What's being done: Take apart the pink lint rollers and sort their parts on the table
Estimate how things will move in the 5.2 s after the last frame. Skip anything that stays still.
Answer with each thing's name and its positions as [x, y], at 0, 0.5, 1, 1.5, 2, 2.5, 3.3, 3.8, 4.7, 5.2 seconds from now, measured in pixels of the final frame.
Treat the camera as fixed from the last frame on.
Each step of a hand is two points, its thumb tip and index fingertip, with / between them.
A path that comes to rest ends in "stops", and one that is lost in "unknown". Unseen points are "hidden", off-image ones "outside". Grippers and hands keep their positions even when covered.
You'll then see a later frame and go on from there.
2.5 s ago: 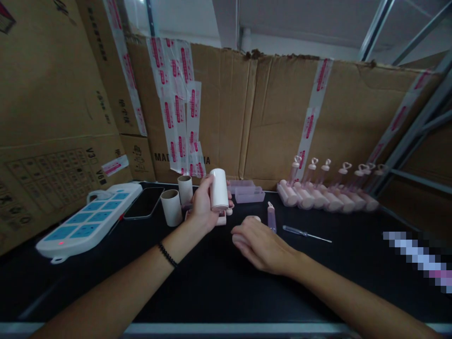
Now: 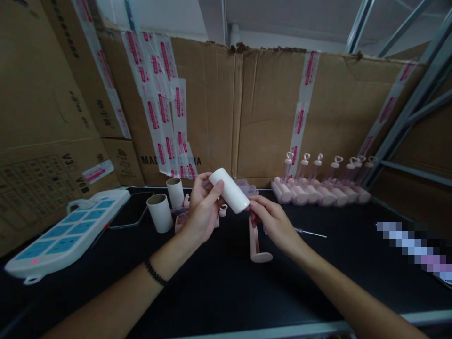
white lint roll: [230, 190] [231, 189] [232, 192] [234, 192] [227, 190] [215, 191] [150, 246] [150, 238] [150, 232] [150, 232]
pink roller bracket: [254, 240] [254, 240] [254, 240] [254, 240] [254, 240] [254, 240] [266, 256] [265, 249] [234, 212] [235, 232]
round pink end cap: hidden hidden hidden [253, 211] [248, 203] [221, 250] [215, 256] stops
round pink end cap: hidden hidden hidden hidden [215, 247] [199, 250] stops
translucent purple handle: [267, 225] [267, 225] [267, 225] [267, 225] [267, 225] [267, 225] [267, 225] [267, 225] [266, 221] [275, 202]
pink heart-loop handle cap: [265, 206] [265, 206] [265, 206] [265, 206] [265, 206] [265, 206] [265, 206] [265, 206] [264, 202] [269, 181]
left hand: [225, 182]/[215, 178] [227, 183]/[212, 180] [227, 185]/[212, 183] [230, 187]/[215, 184] [223, 186]/[209, 184] [217, 184]/[201, 175] [159, 242]/[151, 217] [155, 242]/[146, 214] [245, 192]/[240, 197] [247, 211]/[245, 206]
right hand: [252, 202]/[243, 202] [251, 205]/[242, 198] [251, 205]/[242, 201] [254, 203]/[242, 202] [251, 203]/[245, 200] [220, 247]/[218, 251] [246, 234]/[244, 236] [260, 253]/[257, 238] [267, 205]/[270, 210] [277, 193]/[273, 208]

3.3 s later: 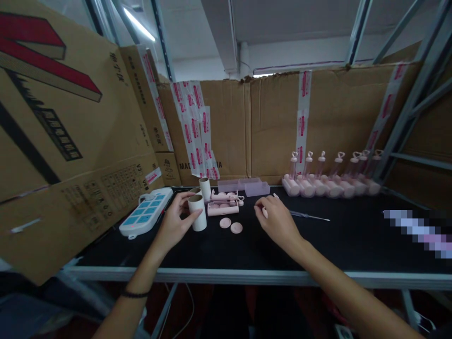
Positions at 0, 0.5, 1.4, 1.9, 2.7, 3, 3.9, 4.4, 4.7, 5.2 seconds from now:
pink roller bracket: [266, 212] [269, 216] [247, 193] [249, 208] [250, 219] stops
translucent purple handle: [274, 206] [274, 206] [275, 206] [281, 190] [265, 191] [263, 192] [261, 195] [240, 181] [234, 188] hidden
pink heart-loop handle cap: [275, 196] [275, 196] [274, 192] [276, 174] [277, 186] [271, 190] [270, 193] [269, 193] [249, 198] [241, 203]
left hand: [202, 210]/[196, 196] [198, 214]/[191, 197] [256, 182]/[253, 187] [258, 197]/[257, 194] [263, 193]/[266, 188] [263, 201]/[263, 190] [271, 197]/[258, 203] [245, 182]/[245, 179] [236, 190]/[238, 188] [234, 198]/[232, 191]
right hand: [257, 209]/[255, 211] [269, 226]/[267, 215] [274, 193]/[277, 197] [281, 182]/[279, 194] [272, 187]/[272, 187] [274, 186]/[272, 196] [274, 188]/[270, 198] [270, 186]/[269, 191] [247, 198]/[250, 201] [253, 207]/[249, 205]

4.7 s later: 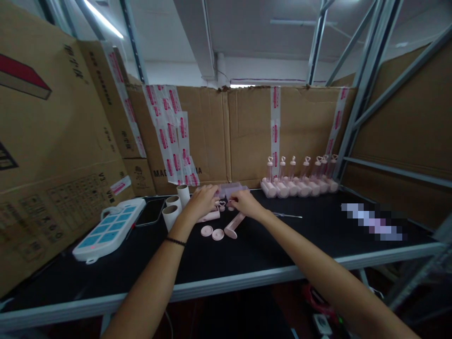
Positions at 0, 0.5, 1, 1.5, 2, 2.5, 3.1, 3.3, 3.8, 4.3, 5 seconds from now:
pink roller bracket: [235, 223] [234, 224] [234, 220] [218, 236] [207, 236] [204, 231] [211, 238] [225, 238] [216, 231] [212, 226] [215, 225]
translucent purple handle: [215, 195] hidden hidden hidden hidden hidden hidden [206, 208] stops
left hand: [218, 197]/[220, 195] [216, 205]/[214, 198] [213, 207]/[211, 199] unknown
right hand: [229, 204]/[232, 207] [235, 213]/[231, 211] [241, 219]/[242, 217] [225, 237]/[228, 238] [214, 235]/[214, 234] [204, 226]/[204, 220] [266, 182]/[271, 181] [267, 187]/[272, 182] [266, 188]/[273, 183] [266, 191]/[272, 187] [266, 191]/[272, 187]

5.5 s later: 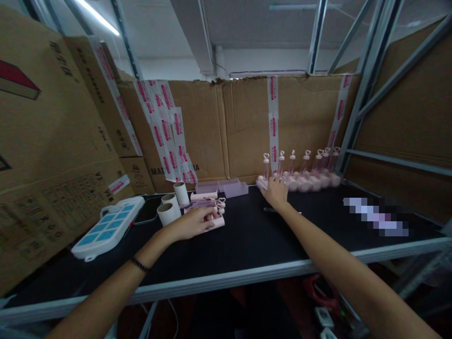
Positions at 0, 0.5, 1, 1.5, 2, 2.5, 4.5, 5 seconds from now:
pink roller bracket: [213, 223] [214, 221] [216, 224] [216, 226] [199, 235] stops
pink roller bracket with purple handle: [264, 181] [264, 181] [264, 181] [264, 181] [263, 180] [262, 177] hidden [279, 176]
white lint roll: hidden hidden hidden hidden hidden [255, 181] hidden [267, 177]
translucent purple roller cover: [261, 185] [261, 185] [261, 185] [261, 185] [260, 184] [254, 183] [243, 197] [232, 191]
left hand: [214, 223]/[218, 221] [217, 218]/[221, 217] [218, 224]/[219, 217] [216, 219]/[217, 214] [235, 230]/[236, 235] [264, 225]/[267, 229] [240, 193]/[235, 187] [247, 206]/[249, 207]

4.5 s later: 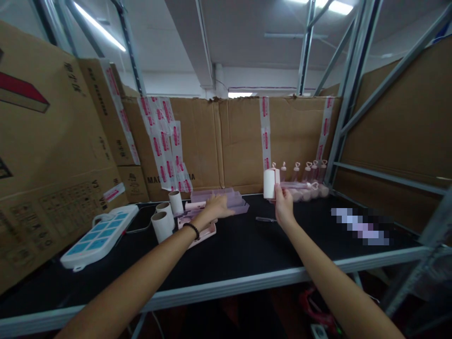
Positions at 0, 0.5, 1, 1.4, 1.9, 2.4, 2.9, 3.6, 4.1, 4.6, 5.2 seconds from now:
pink roller bracket with purple handle: hidden [268, 187] [253, 196] [233, 208] [239, 213] [247, 220] [245, 222] [244, 224] [239, 218] [238, 225] [248, 237]
white lint roll: hidden [260, 188] [246, 198] [223, 210] [229, 212] [236, 213] [235, 215] [231, 215] [229, 212] [222, 213] [229, 212]
translucent purple roller cover: [237, 206] [227, 200] stops
left hand: [234, 202]/[230, 197] [240, 216]/[242, 216] [237, 213]/[239, 212] [229, 202]/[227, 200] [239, 213]/[233, 200] [244, 217]/[241, 200] [242, 218]/[240, 203] [242, 217]/[234, 202] [237, 213]/[228, 200] [222, 202]/[221, 198] [236, 207]/[231, 199]

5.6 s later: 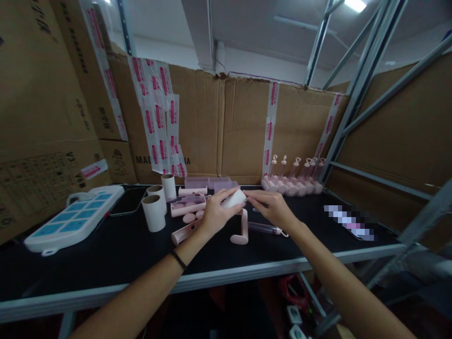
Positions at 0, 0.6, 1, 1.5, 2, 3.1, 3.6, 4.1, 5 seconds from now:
white lint roll: [234, 200] [236, 205] [239, 207] [228, 201] [226, 192] [225, 192] [225, 192] [226, 192] [221, 191]
left hand: [243, 204]/[242, 189] [245, 211]/[246, 198] [246, 213]/[248, 202] [233, 193]/[231, 181] [219, 186]/[211, 187] [220, 185]/[210, 186] [221, 185]/[210, 187] [222, 185]/[210, 186] [220, 188]/[202, 182]
right hand: [251, 201]/[241, 194] [252, 207]/[241, 192] [254, 210]/[241, 195] [255, 191]/[250, 189] [242, 201]/[235, 197] [243, 202]/[236, 196] [242, 203]/[236, 197] [243, 203]/[236, 196] [237, 201]/[235, 197]

